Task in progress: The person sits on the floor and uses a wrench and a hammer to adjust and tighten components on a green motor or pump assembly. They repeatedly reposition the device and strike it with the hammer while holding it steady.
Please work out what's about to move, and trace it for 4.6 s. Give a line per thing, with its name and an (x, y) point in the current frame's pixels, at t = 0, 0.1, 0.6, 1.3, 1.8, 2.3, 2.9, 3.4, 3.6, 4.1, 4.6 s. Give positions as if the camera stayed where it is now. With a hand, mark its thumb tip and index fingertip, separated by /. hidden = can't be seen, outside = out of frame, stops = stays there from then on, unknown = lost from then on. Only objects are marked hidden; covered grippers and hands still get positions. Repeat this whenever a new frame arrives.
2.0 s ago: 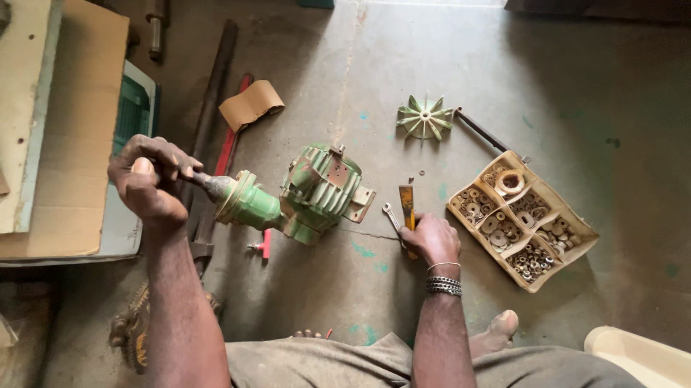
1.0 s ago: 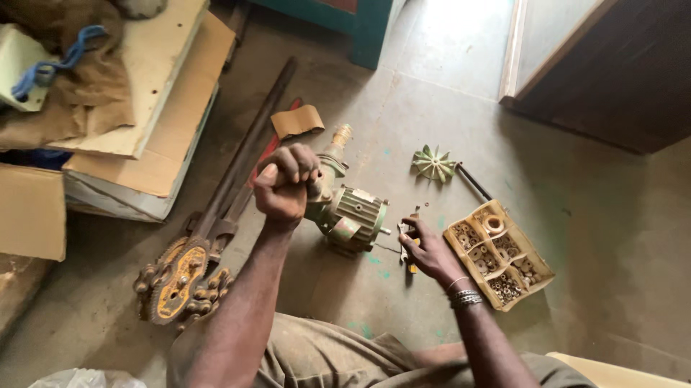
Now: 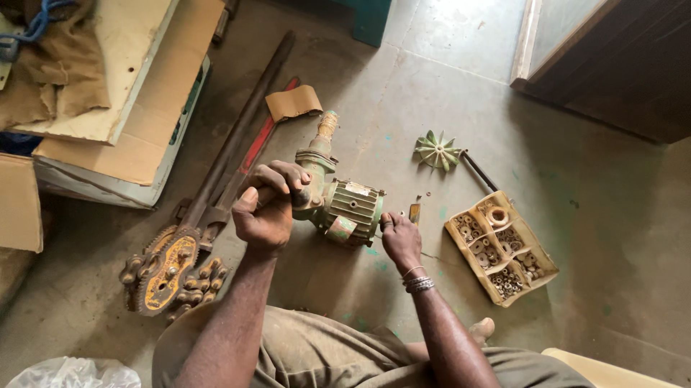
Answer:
green motor pump assembly: (330, 205) (331, 205) (329, 204) (328, 203) (336, 199) (335, 199) (330, 200) (320, 205) (317, 203) stops
yellow metal chisel: (415, 213) (415, 213) (415, 213) (415, 213) (415, 213) (415, 213) (415, 213) (429, 235) (466, 232) (382, 270) (375, 251)
left hand: (254, 195)/(281, 192) (253, 190)/(281, 187) (235, 173)/(271, 170) (241, 160)/(267, 162) (278, 161)/(293, 166) (287, 159)/(298, 166) (294, 156)/(295, 164) (261, 152)/(265, 162) (248, 149)/(254, 162) (246, 152)/(254, 167) (242, 155)/(248, 168)
right hand: (384, 214)/(385, 225) (382, 216)/(383, 228) (379, 222)/(380, 229) (376, 223)/(376, 229) (378, 224)/(378, 231) (378, 224)/(377, 231) (398, 228)/(404, 237) (422, 228)/(423, 237) (463, 225)/(448, 225) (370, 248)/(364, 253) (367, 245)/(364, 253)

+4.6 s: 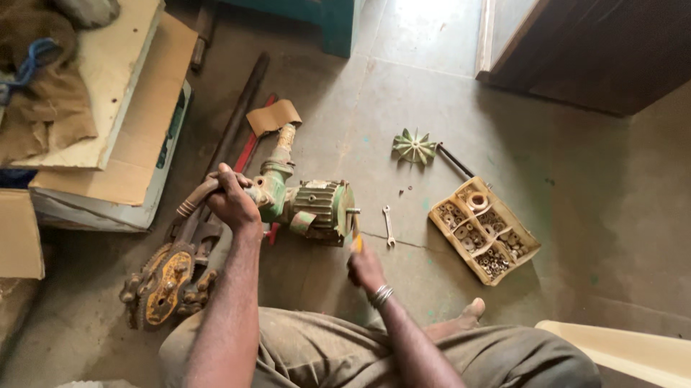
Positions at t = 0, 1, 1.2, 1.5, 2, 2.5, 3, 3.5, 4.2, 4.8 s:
yellow metal chisel: (357, 242) (387, 184) (408, 177) (404, 185) (395, 213) (406, 171) (401, 194) (347, 228) (382, 215) (381, 222)
left hand: (222, 165)/(230, 177) (225, 164)/(236, 176) (225, 163)/(234, 175) (226, 162)/(238, 175) (223, 165)/(235, 177) (225, 164)/(240, 177) (229, 160)/(242, 174) (230, 163)/(245, 175) stops
right hand: (356, 242)/(354, 251) (381, 206)/(386, 203) (392, 199)/(392, 199) (383, 212)/(384, 212) (374, 216)/(376, 216) (384, 193)/(383, 194) (386, 212)/(384, 216) (377, 221)/(377, 223) (394, 207)/(388, 210) (379, 216)/(377, 216)

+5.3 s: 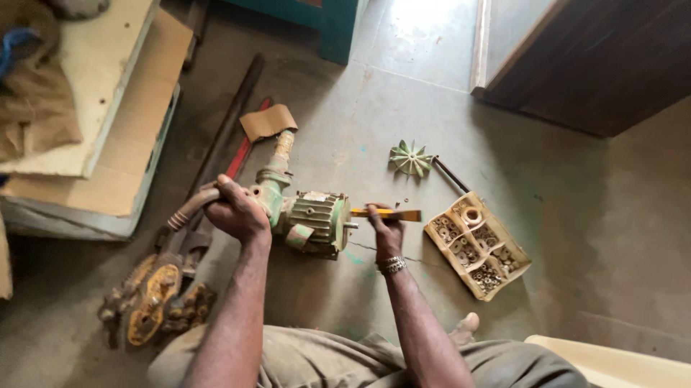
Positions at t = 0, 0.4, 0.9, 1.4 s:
yellow metal chisel: (385, 214) (383, 252) (394, 207) (390, 242)
right hand: (379, 204)/(378, 203) (371, 240)/(369, 237) (375, 200)/(374, 198) (370, 230)/(366, 227)

